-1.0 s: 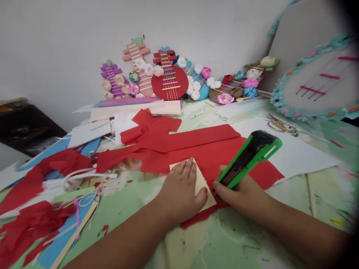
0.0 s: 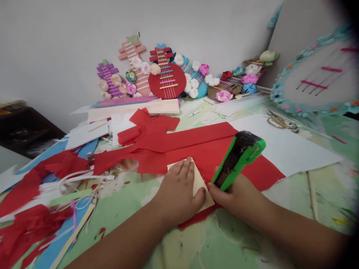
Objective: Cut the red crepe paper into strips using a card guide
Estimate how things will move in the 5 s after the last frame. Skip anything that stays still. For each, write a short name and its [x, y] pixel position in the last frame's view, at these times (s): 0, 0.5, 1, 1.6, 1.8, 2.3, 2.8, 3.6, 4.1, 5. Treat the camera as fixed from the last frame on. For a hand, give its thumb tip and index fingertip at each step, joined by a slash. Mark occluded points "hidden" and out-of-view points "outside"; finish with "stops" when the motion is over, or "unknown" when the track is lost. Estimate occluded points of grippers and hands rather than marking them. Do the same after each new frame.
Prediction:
green utility knife: [238, 160] [261, 151] [246, 157] [248, 164] [249, 162] [238, 166] [243, 162] [248, 163] [245, 162] [291, 184]
pale yellow card: [196, 185] [196, 185] [196, 185] [196, 185] [196, 185] [195, 186] [196, 186] [196, 186] [196, 186] [183, 194]
right hand: [210, 185]/[222, 193] [214, 178]/[225, 188] [213, 183]/[222, 190] [212, 186]/[222, 192] [212, 185]/[222, 192] [210, 189]/[218, 195] [212, 185]/[223, 191] [213, 185]/[224, 191] [212, 186]/[222, 193] [223, 172]/[214, 154]

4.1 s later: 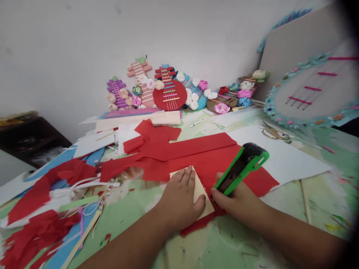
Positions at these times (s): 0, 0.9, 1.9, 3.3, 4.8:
green utility knife: [241, 170] [285, 191] [249, 200] [314, 185] [317, 162]
pale yellow card: [197, 194] [184, 201] [169, 197] [169, 197] [170, 213]
large red crepe paper sheet: [206, 162] [206, 162] [206, 163] [225, 181] [225, 181]
left hand: [203, 194]/[194, 171] [193, 197]/[193, 185] [220, 220]/[202, 183] [168, 232]/[176, 223] [173, 187]/[157, 169]
right hand: [211, 192]/[221, 198] [220, 179]/[212, 162] [216, 173]/[210, 165] [254, 184]/[244, 175] [273, 119]/[269, 119]

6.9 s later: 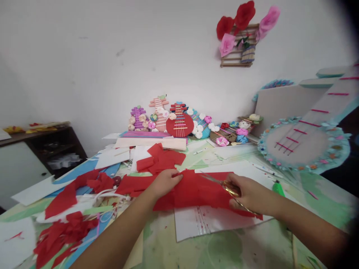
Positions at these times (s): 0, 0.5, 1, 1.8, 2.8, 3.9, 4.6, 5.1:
large red crepe paper sheet: [196, 191] [193, 192] [190, 192] [192, 191] [193, 192] [203, 194] [201, 198] [206, 200]
gold-handled scissors: [228, 187] [213, 183] [204, 186] [216, 214] [215, 194] [225, 208] [208, 208] [212, 213]
left hand: [183, 176]/[181, 183] [188, 184]/[186, 190] [186, 181]/[184, 183] [186, 179]/[185, 180] [182, 179]/[183, 182] [187, 179]/[184, 180] [186, 189]/[188, 182] [196, 202]/[199, 190]
right hand: [228, 201]/[230, 192] [208, 194]/[214, 186] [202, 194]/[207, 193] [215, 209]/[219, 239] [211, 207]/[220, 204] [233, 228]/[233, 212] [217, 224]/[217, 212] [224, 231]/[223, 220]

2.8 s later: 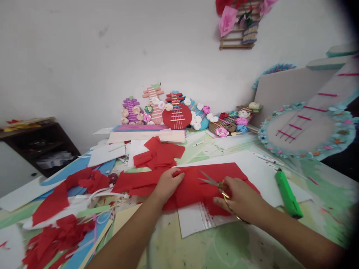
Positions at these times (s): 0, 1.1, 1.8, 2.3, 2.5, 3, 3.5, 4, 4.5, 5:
large red crepe paper sheet: [196, 186] [205, 188] [204, 191] [209, 192] stops
gold-handled scissors: [223, 188] [231, 203] [214, 204] [220, 210] [218, 211] [220, 213] [221, 212] [215, 209] stops
left hand: [184, 173]/[185, 176] [188, 172]/[186, 174] [188, 183]/[190, 175] [200, 196]/[202, 183] [200, 195]/[202, 182] stops
right hand: [217, 201]/[225, 196] [240, 220]/[238, 204] [223, 217]/[222, 205] [231, 223]/[229, 212] [230, 223]/[226, 211] [236, 219]/[229, 220] [238, 236]/[231, 216] [228, 224]/[224, 212] [226, 215]/[226, 213] [227, 228]/[225, 213]

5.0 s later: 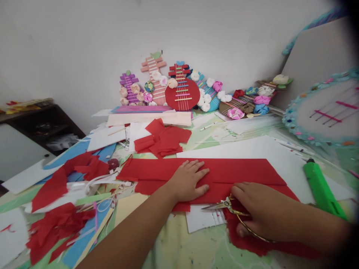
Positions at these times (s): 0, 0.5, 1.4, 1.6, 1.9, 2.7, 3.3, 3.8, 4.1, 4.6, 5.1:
gold-handled scissors: [227, 203] [228, 204] [226, 205] [227, 205] [228, 205] [235, 211] [230, 207] [221, 206] [217, 205] [217, 206] [252, 175]
right hand: [242, 225]/[239, 209] [241, 224]/[241, 210] [238, 212]/[239, 210] [238, 211]/[240, 211] [238, 210]/[240, 211] [247, 230]/[249, 220] [241, 226]/[243, 216] [232, 223]/[234, 215] [227, 221]/[230, 213] [229, 212]/[229, 212] [252, 187]/[259, 184]

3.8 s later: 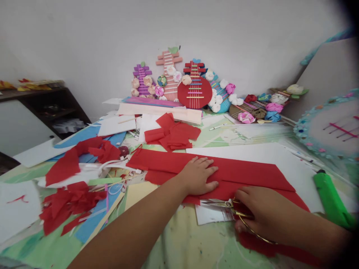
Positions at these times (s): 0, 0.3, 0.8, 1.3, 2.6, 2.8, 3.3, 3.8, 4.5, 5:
large red crepe paper sheet: [225, 181] [225, 181] [225, 181] [226, 183] [223, 184] [224, 183] [227, 183] [217, 178] [208, 171] [209, 171]
gold-handled scissors: [229, 204] [225, 203] [225, 204] [263, 177] [263, 176] [266, 174] [287, 199] [257, 186] [215, 150] [223, 152]
right hand: [240, 221]/[243, 213] [235, 219]/[238, 211] [237, 210]/[237, 211] [262, 189]/[269, 187] [263, 186]/[270, 185] [265, 181]/[271, 183] [285, 204]/[301, 207] [259, 202]/[259, 190] [215, 153]/[214, 148] [224, 156]/[224, 155]

